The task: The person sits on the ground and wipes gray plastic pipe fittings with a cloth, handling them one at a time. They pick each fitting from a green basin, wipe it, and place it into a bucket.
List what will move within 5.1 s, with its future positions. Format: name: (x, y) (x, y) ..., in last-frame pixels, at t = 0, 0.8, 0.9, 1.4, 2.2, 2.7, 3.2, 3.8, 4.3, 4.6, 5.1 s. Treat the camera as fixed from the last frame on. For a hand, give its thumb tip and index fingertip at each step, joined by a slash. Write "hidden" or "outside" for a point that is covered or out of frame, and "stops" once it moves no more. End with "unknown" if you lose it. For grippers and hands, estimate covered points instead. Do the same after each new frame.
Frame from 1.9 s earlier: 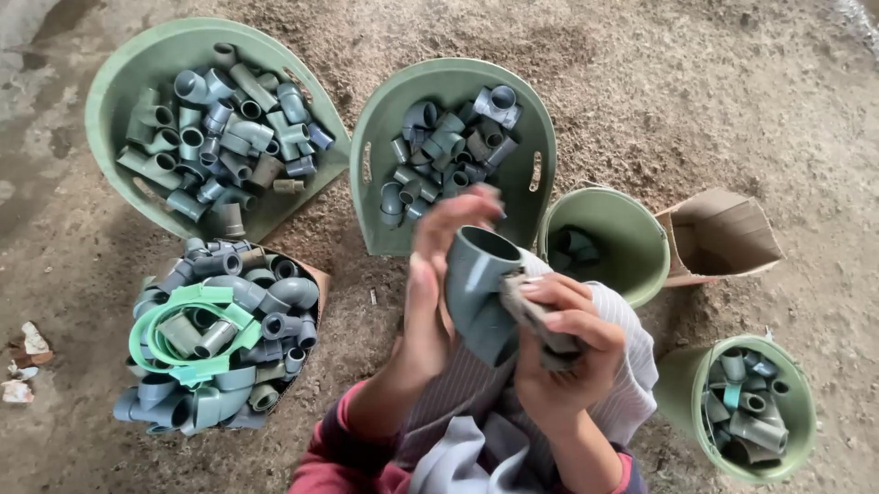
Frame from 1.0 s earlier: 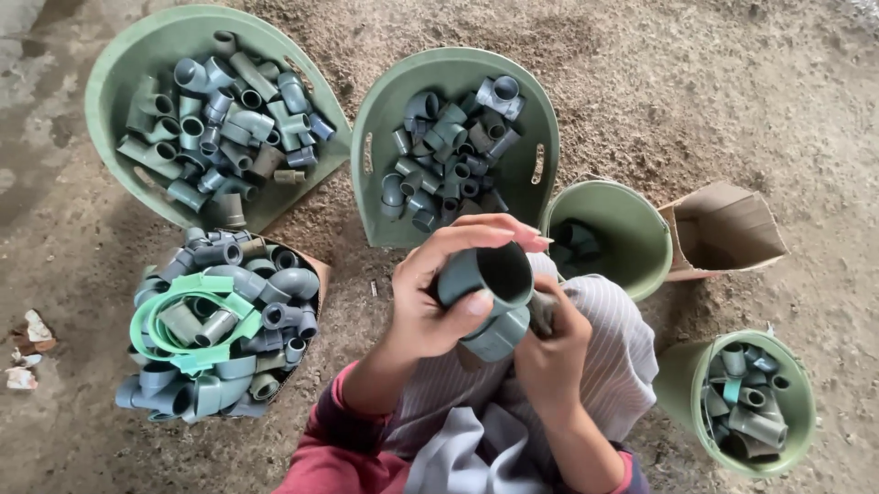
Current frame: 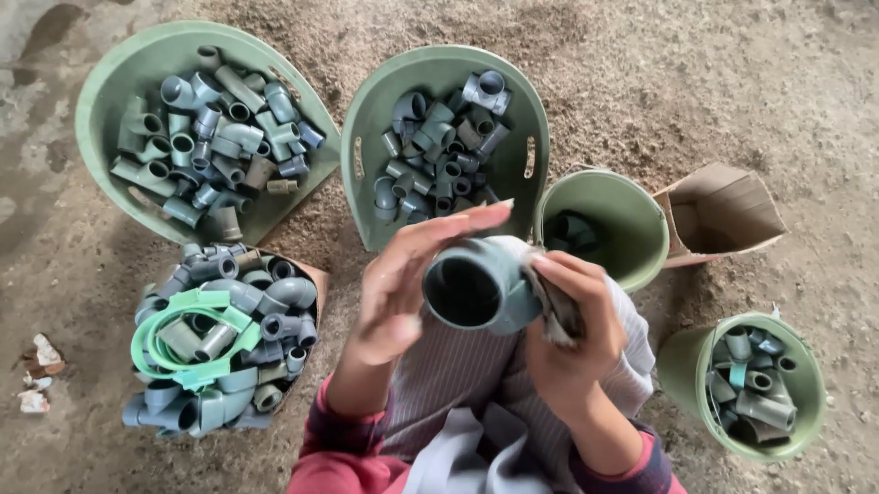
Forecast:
blue-gray elbow pipe fitting: (481, 287) (440, 299) (433, 287) (439, 299) (451, 287) (455, 272) (466, 267) (537, 275) (522, 292) (492, 309) (462, 289)
gray-brown wiping cloth: (555, 305) (546, 294) (587, 264) (507, 319) (574, 285) (509, 311) (462, 319) (612, 259) (570, 264) (581, 289) (516, 322)
left hand: (408, 326)/(464, 226) (389, 270)/(418, 293) (386, 255)/(402, 265) (378, 287)/(412, 300) (400, 302)/(433, 237) (377, 307)/(437, 241) (412, 356)/(410, 249) (443, 433)/(448, 268) (521, 359)/(494, 278) (504, 392)/(484, 266) (493, 336)/(449, 253)
right hand: (541, 293)/(542, 266) (536, 266)/(531, 245) (586, 264)/(627, 223) (478, 337)/(501, 271) (596, 306)/(634, 284) (518, 321)/(518, 296) (464, 349)/(440, 317) (637, 256)/(625, 202) (591, 256)/(548, 249) (649, 290)/(597, 257) (499, 344)/(507, 292)

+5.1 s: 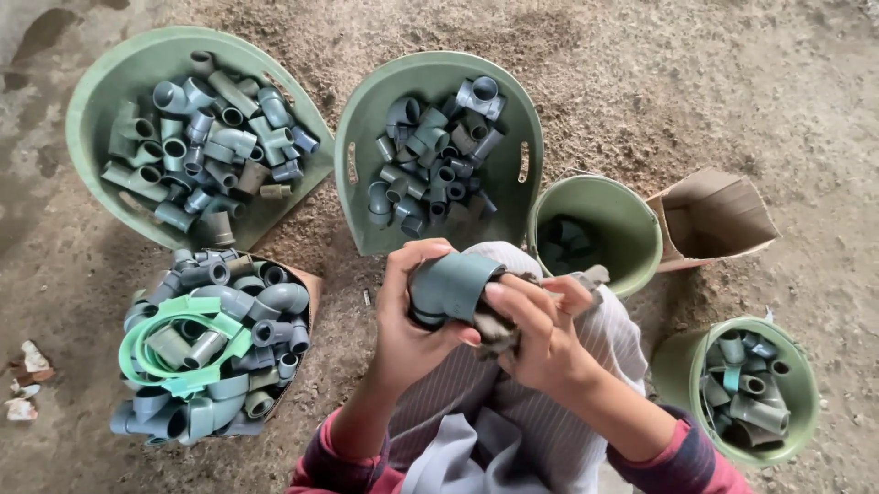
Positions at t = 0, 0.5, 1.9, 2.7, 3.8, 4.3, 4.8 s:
blue-gray elbow pipe fitting: (450, 288) (464, 282) (480, 300) (435, 284) (449, 283) (434, 280) (455, 278)
gray-brown wiping cloth: (505, 322) (504, 317) (542, 280) (511, 291) (491, 365) (505, 297) (499, 338)
left hand: (481, 336)/(438, 251) (487, 328)/(472, 247) (457, 328)/(444, 291) (373, 321)/(436, 234) (426, 333)/(410, 243) (426, 291)/(402, 245) (467, 290)/(428, 240)
right hand: (488, 344)/(497, 292) (497, 353)/(504, 275) (559, 344)/(574, 273) (540, 317)/(525, 280) (525, 339)/(501, 331) (484, 330)/(503, 300) (478, 334)/(510, 295)

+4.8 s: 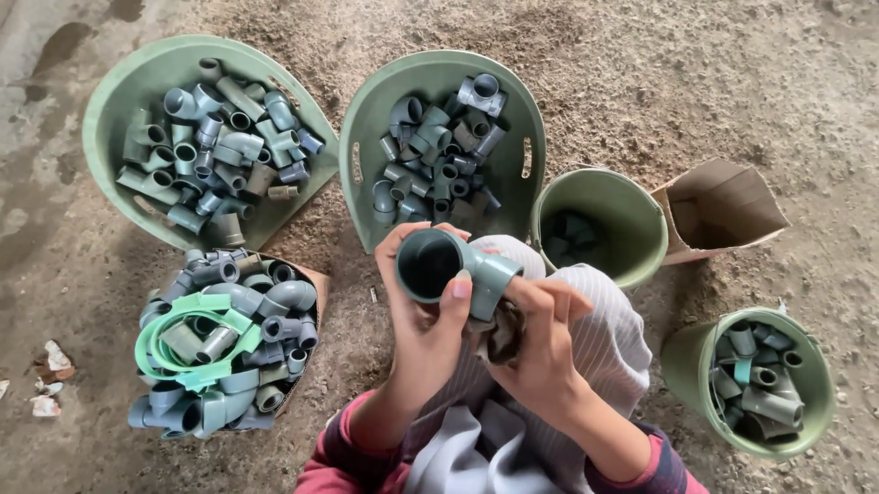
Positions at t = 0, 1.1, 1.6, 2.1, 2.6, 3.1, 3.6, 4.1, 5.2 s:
blue-gray elbow pipe fitting: (453, 272) (649, 161) (596, 218) (578, 221) stops
gray-brown wiping cloth: (499, 331) (627, 253) (616, 249) (621, 223) (485, 207) (503, 170) (517, 187) (447, 132) (392, 232)
olive-gray tee pipe fitting: (467, 209) (467, 209) (467, 209) (467, 209) (467, 218) (476, 163) (467, 170) (382, 185) (360, 258)
left hand: (462, 280)/(425, 234) (624, 169)/(619, 118) (590, 216)/(594, 191) (440, 178)/(447, 172) (458, 242)/(449, 236) (438, 202)/(439, 186) (453, 211)/(434, 149) (341, 193)/(347, 174) (323, 271)/(331, 225)
right hand: (478, 328)/(508, 288) (685, 172)/(689, 153) (619, 239)/(634, 235) (641, 224)/(641, 201) (476, 219)/(485, 197) (492, 176)/(494, 155) (495, 172)/(499, 148) (488, 133)/(466, 75) (382, 248)/(384, 213)

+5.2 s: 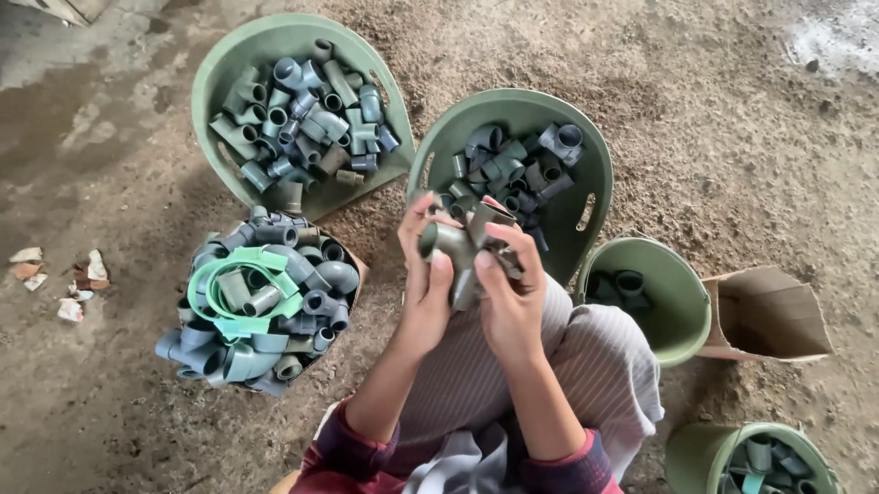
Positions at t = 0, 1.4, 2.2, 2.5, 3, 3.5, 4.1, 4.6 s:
gray-brown wiping cloth: (496, 242) (515, 263) (528, 268) (522, 259) (500, 263) (488, 243) (516, 212) (488, 232)
olive-gray tee pipe fitting: (456, 257) (489, 255) (522, 244) (521, 239) (424, 238) (445, 256) (436, 285) (439, 298)
left hand: (434, 258)/(444, 219) (470, 261)/(482, 234) (497, 300)/(499, 232) (471, 279)/(448, 234) (411, 238)/(410, 218) (418, 227)/(442, 210) (368, 256)/(418, 247) (381, 260)/(430, 261)
right hand: (483, 253)/(493, 222) (499, 273)/(531, 219) (564, 250)/(548, 220) (557, 258)/(550, 225) (509, 274)/(539, 248) (477, 255)/(488, 227) (536, 220)/(540, 195) (508, 257)/(511, 238)

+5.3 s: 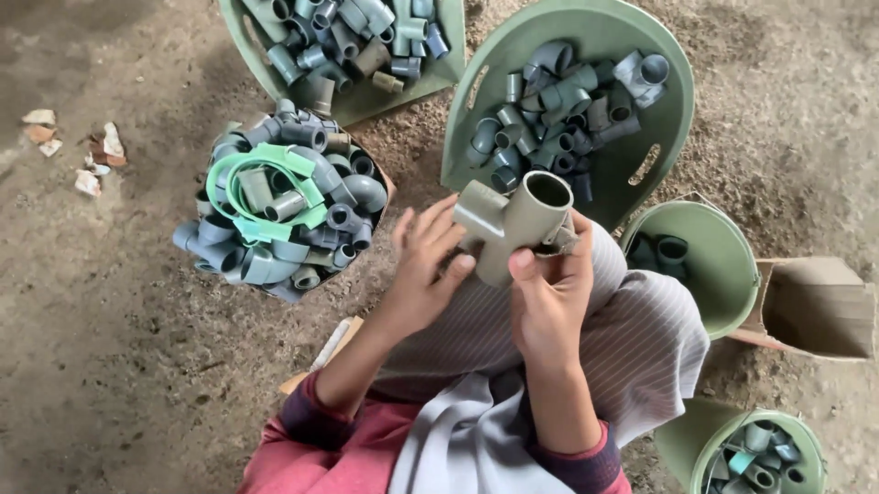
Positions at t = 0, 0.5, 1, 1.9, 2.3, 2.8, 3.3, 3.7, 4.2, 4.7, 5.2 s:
gray-brown wiping cloth: (556, 237) (431, 256) (479, 194) (456, 229) (462, 276) (478, 259) (510, 195) (514, 181) (450, 227) (554, 179) (472, 281)
olive-gray tee pipe fitting: (515, 226) (391, 220) (414, 269) (435, 273) (405, 242) (408, 225) (405, 245) (427, 242) (403, 220) (423, 250) (437, 229)
left hand: (469, 247)/(477, 230) (352, 231)/(389, 195) (371, 284)/(419, 229) (432, 311)/(473, 249) (331, 237)/(393, 203) (377, 219)/(407, 184) (338, 210)/(397, 196) (370, 220)/(411, 195) (374, 230)/(413, 194) (345, 221)/(404, 194) (404, 246)/(441, 209)
right hand: (524, 250)/(551, 204) (396, 319)/(400, 282) (502, 199)/(497, 170) (463, 239)/(460, 240) (443, 208)/(428, 200) (506, 227)/(497, 200) (520, 203)/(522, 174) (519, 181)/(522, 156) (469, 237)/(449, 206) (573, 192)/(571, 165) (475, 289)/(487, 275)

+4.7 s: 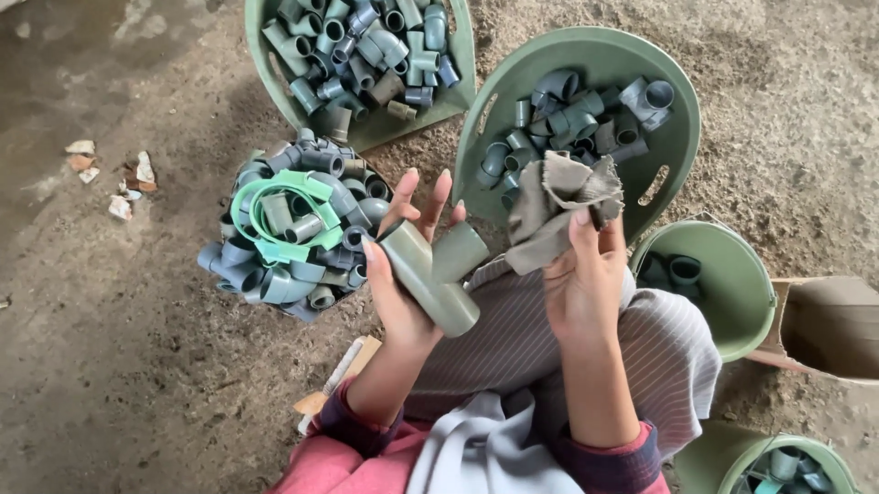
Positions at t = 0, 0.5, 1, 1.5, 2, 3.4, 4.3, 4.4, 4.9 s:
gray-brown wiping cloth: (560, 206) (482, 304) (553, 230) (585, 236) (578, 246) (551, 256) (495, 221) (523, 231) (477, 277)
olive-gray tee pipe fitting: (435, 274) (449, 255) (455, 279) (526, 252) (508, 244) (492, 251) (487, 280) (487, 271) (450, 229)
left hand: (363, 248)/(418, 222) (418, 272)/(452, 237) (412, 301)/(443, 247) (471, 249)/(494, 194) (453, 263)/(477, 255) (459, 296)/(457, 196) (483, 325)/(491, 230) (468, 309)/(485, 228) (424, 227)/(460, 204)
right hand: (578, 219)/(576, 193) (485, 312)/(496, 299) (559, 240)/(579, 218) (561, 244)/(580, 222) (559, 260)/(619, 259) (534, 272)/(572, 272) (527, 264)/(496, 224) (545, 233)/(514, 204) (515, 276)/(472, 261)

